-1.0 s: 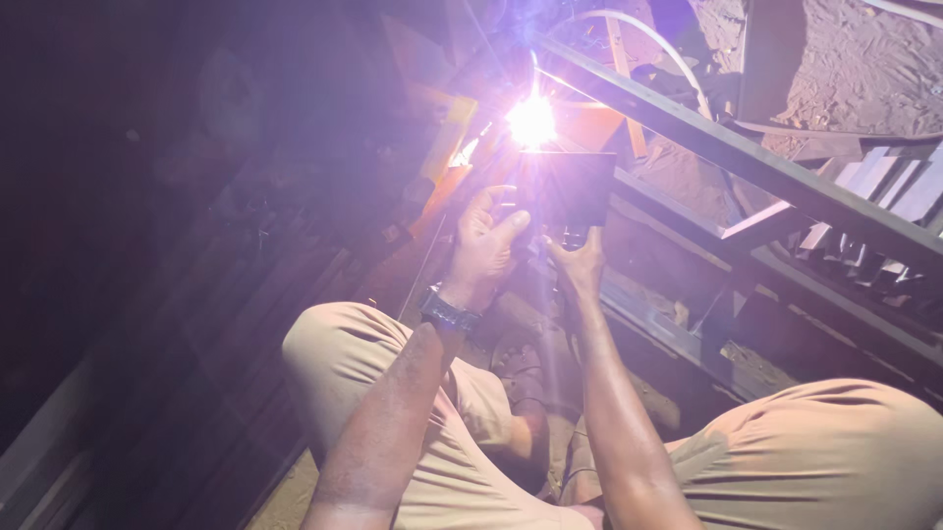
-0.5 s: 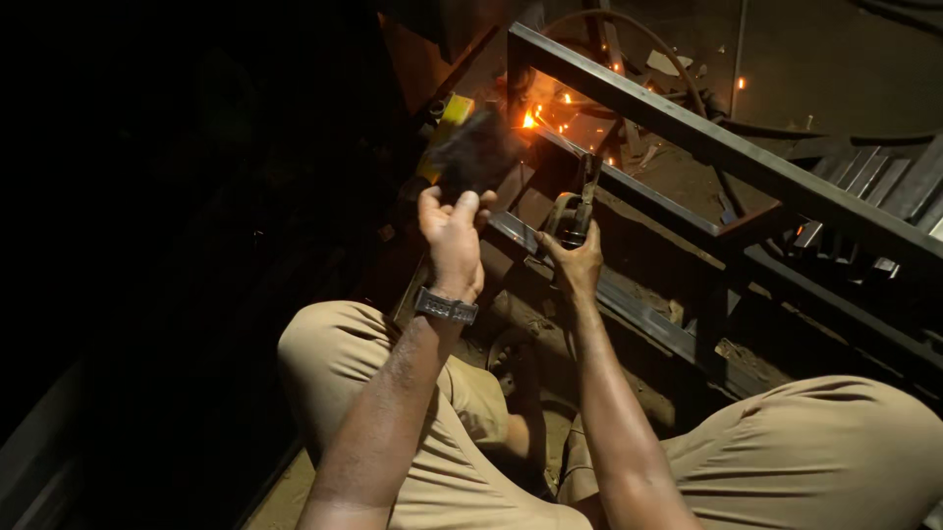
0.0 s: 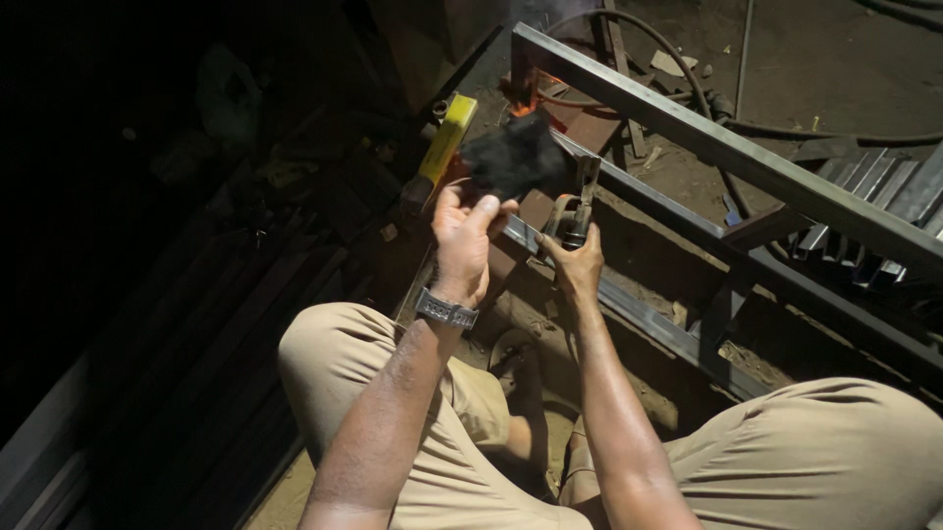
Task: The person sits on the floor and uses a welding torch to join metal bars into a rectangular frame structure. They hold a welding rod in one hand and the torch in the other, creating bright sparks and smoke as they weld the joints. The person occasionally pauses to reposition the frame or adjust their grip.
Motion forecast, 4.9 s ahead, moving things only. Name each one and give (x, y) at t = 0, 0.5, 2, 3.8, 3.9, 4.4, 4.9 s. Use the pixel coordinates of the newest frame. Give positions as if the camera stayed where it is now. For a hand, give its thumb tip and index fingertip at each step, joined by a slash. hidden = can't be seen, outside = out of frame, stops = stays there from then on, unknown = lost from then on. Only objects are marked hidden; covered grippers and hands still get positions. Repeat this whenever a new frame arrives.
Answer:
dark welding shield glass: (516, 158) (531, 169) (450, 152) (551, 168) (552, 186) (549, 224) (548, 222)
welding electrode holder with rod: (576, 209) (581, 210) (582, 212) outside outside outside outside
left hand: (494, 199)/(481, 181) (502, 204)/(492, 185) (458, 194)/(437, 183) (513, 161)/(516, 145) (516, 166)/(523, 153) (563, 189)/(554, 192) (580, 185)/(567, 174)
right hand: (539, 235)/(573, 221) (542, 239)/(571, 219) (545, 238)/(580, 221) outside unknown

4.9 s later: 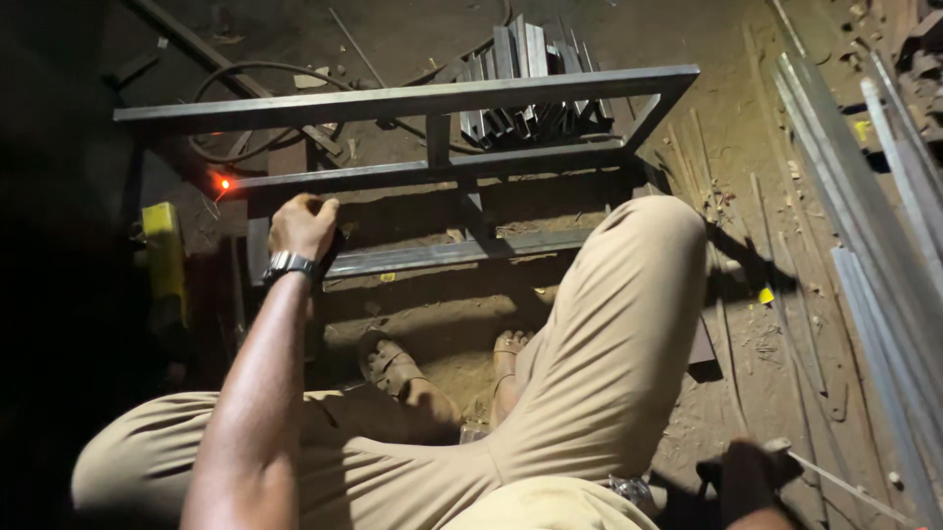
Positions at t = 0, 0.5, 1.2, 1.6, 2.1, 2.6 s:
rectangular metal tube frame: (438, 137) (430, 141) (452, 172) (471, 226) (473, 253) (473, 256)
left hand: (334, 200)/(319, 198) (329, 142)/(311, 88) (328, 115)/(321, 108) (362, 182)/(360, 167) (374, 210)/(374, 201) (374, 217)/(378, 208)
right hand: (802, 351)/(813, 356) (552, 185)/(554, 173) (538, 235)/(541, 204) (570, 289)/(567, 261) (566, 317)/(558, 284) (563, 321)/(565, 299)

